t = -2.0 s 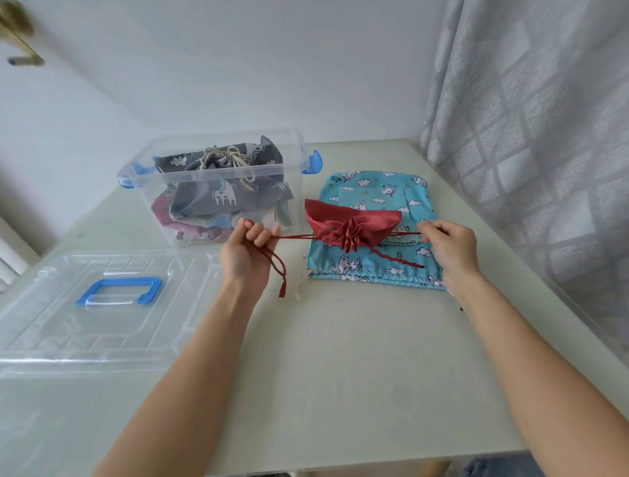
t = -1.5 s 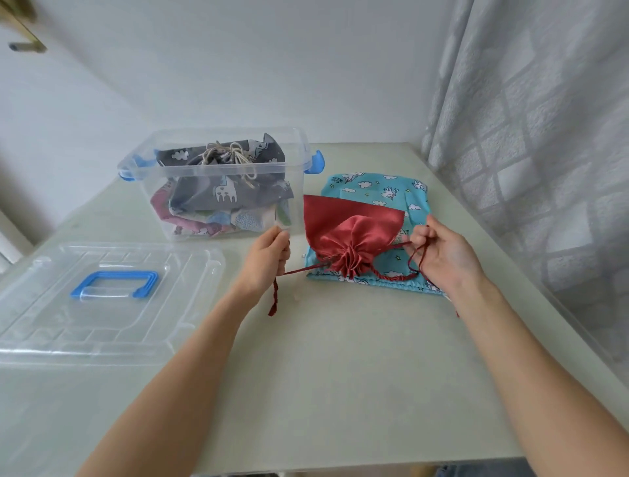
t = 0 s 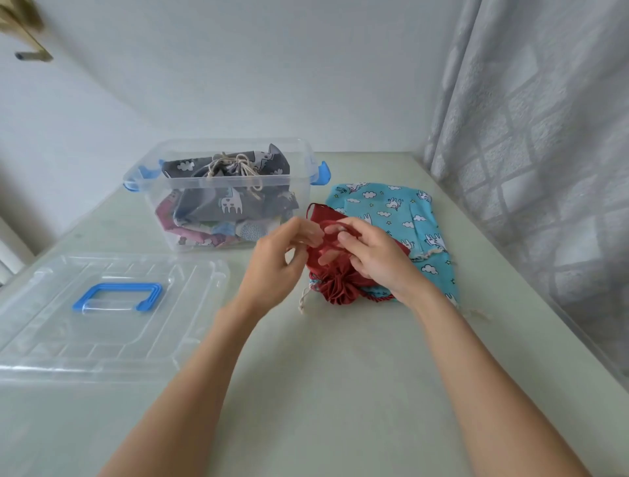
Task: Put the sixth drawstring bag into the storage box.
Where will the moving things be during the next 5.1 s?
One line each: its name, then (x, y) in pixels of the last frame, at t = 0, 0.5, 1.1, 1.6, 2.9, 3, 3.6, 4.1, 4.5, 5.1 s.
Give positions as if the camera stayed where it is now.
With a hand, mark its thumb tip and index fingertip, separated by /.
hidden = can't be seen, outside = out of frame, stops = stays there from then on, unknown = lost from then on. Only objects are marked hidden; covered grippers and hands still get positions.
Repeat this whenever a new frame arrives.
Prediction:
red satin drawstring bag: (340, 256) (343, 256) (338, 252) (344, 274) (337, 265) (339, 259) (345, 256) (337, 266) stops
left hand: (297, 249)/(320, 237) (313, 238)/(314, 259) (331, 267)/(338, 260) (329, 261)/(337, 249) (291, 219)/(298, 232) (273, 214)/(282, 230) (305, 259)/(292, 269) (307, 249)/(301, 250) (319, 281)/(307, 274) (315, 278)/(309, 265)
right hand: (338, 231)/(326, 233) (351, 236)/(351, 217) (338, 256)/(339, 195) (335, 248)/(334, 204) (352, 232)/(354, 228) (363, 228)/(363, 231) (395, 218)/(397, 234) (351, 301)/(354, 287) (356, 270)/(364, 278) (333, 264)/(326, 274)

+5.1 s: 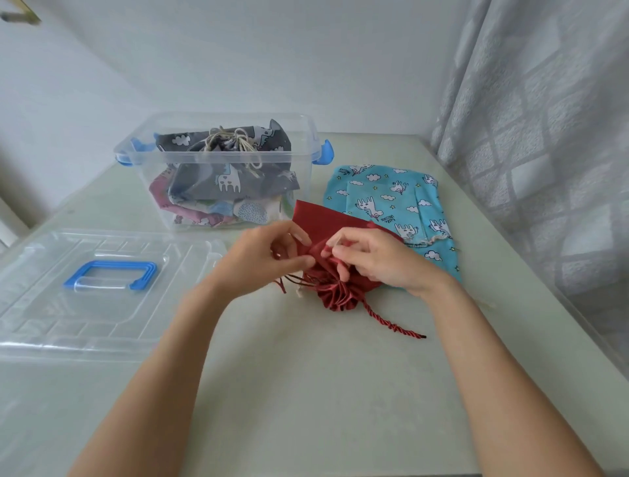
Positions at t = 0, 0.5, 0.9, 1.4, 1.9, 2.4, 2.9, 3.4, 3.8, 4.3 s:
red satin drawstring bag: (336, 246) (337, 247) (342, 247) (338, 242) (342, 239) (334, 240) (322, 243) (323, 243) (325, 237) (326, 240)
left hand: (314, 261)/(308, 247) (307, 314)/(300, 284) (299, 289)/(311, 283) (304, 253)/(311, 258) (301, 230)/(309, 259) (301, 209)/(321, 222) (317, 235)/(338, 211) (314, 220)/(313, 213) (325, 229)/(297, 223) (297, 210)/(329, 203)
right hand: (333, 247)/(325, 257) (334, 256)/(322, 259) (351, 246)/(337, 249) (351, 240)/(337, 239) (368, 223)/(351, 221) (345, 230)/(348, 222) (317, 228)/(314, 243) (324, 226)/(332, 253) (317, 228)/(310, 240) (339, 227)/(345, 252)

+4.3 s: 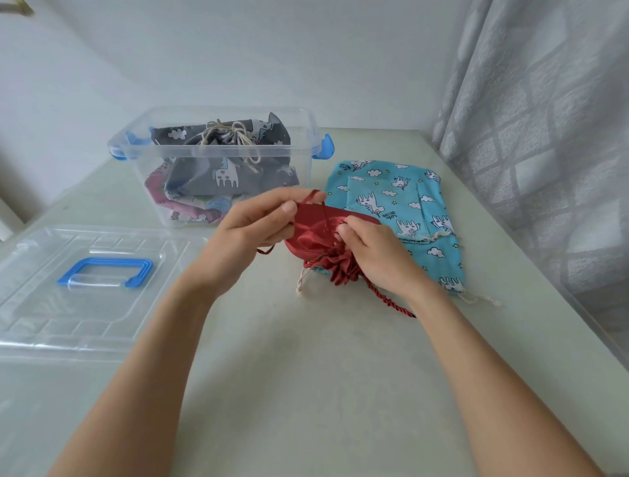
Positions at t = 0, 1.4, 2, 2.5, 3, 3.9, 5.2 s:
red satin drawstring bag: (326, 236) (338, 244) (325, 246) (324, 243) (324, 245) (325, 246) (325, 238)
left hand: (296, 205)/(329, 198) (328, 224)/(338, 215) (324, 220)/(326, 209) (338, 223)/(325, 198) (333, 243)/(325, 233) (323, 235)/(337, 228) (276, 240)/(286, 237)
right hand: (340, 223)/(346, 248) (331, 212)/(321, 243) (335, 218)/(332, 252) (336, 215)/(338, 239) (337, 218)/(332, 232) (335, 229)/(335, 226) (377, 235)/(377, 238)

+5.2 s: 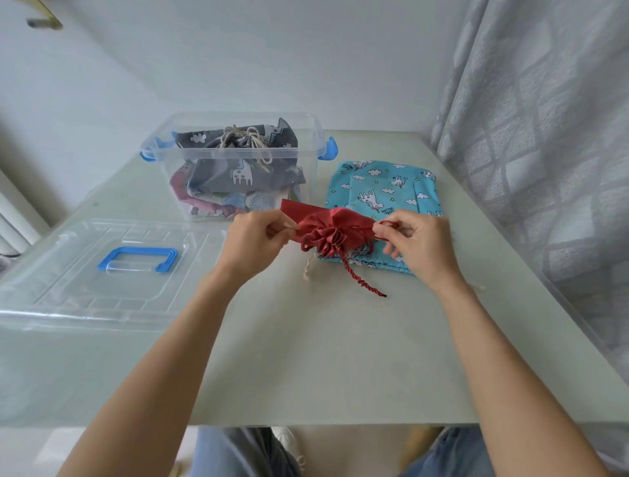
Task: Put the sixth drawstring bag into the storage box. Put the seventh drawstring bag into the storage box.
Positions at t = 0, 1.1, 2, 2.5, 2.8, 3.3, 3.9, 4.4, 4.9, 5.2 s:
red satin drawstring bag: (330, 228) (323, 241) (195, 11) (223, 66) (235, 117) (240, 137) (234, 134) stops
left hand: (287, 231)/(296, 229) (295, 223)/(299, 205) (167, 58)/(162, 17) (195, 79)/(184, 51) (228, 117)/(234, 88) (233, 152)/(241, 121) (300, 161)/(311, 131) (348, 223)/(349, 205) (332, 208)/(331, 215) (317, 199)/(328, 206)
right hand: (376, 227)/(376, 229) (333, 275)/(341, 242) (250, 21)/outside (269, 63)/(250, 38) (258, 118)/(253, 95) (256, 152)/(248, 132) (355, 183)/(347, 178) (425, 229)/(416, 208) (426, 221)/(427, 227) (435, 211)/(432, 220)

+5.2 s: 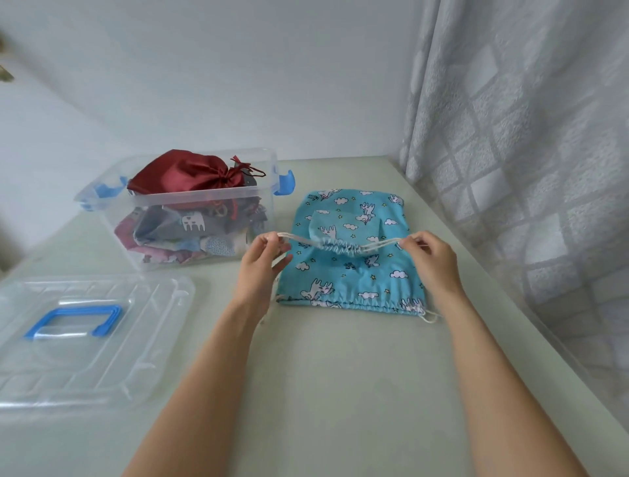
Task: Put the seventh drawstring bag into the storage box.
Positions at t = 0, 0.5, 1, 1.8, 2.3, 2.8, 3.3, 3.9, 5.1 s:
small teal unicorn drawstring bag: (344, 234) (335, 268) (329, 270) (306, 272) (339, 272) (346, 274) (344, 278) (333, 250) (327, 287)
left hand: (274, 237)/(286, 243) (266, 243)/(259, 251) (289, 248)/(293, 255) (286, 216)/(292, 205) (321, 254)/(323, 242) (324, 257)/(333, 239) (327, 259)/(330, 244) (274, 228)/(264, 219) (302, 237)/(303, 264)
right hand: (400, 239)/(398, 249) (405, 229)/(412, 240) (396, 224)/(405, 241) (280, 264)/(279, 263) (336, 240)/(334, 240) (332, 249)/(327, 235) (331, 251)/(327, 242) (364, 218)/(362, 221) (332, 268)/(344, 275)

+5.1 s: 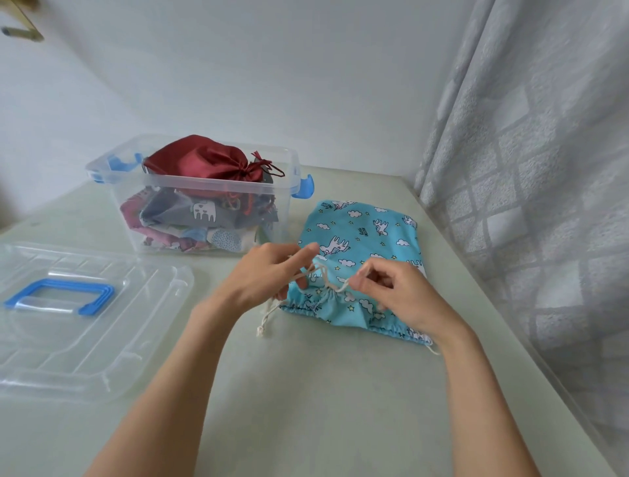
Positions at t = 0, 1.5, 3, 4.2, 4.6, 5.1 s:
left hand: (319, 245)/(314, 273) (334, 288)/(347, 261) (333, 258)/(335, 259) (347, 285)/(338, 254) (332, 283)/(339, 266) (331, 283)/(334, 275)
right hand: (346, 282)/(355, 291) (339, 261)/(338, 266) (340, 262)/(336, 272) (346, 255)/(340, 266) (343, 270)/(342, 278) (337, 281)/(338, 279)

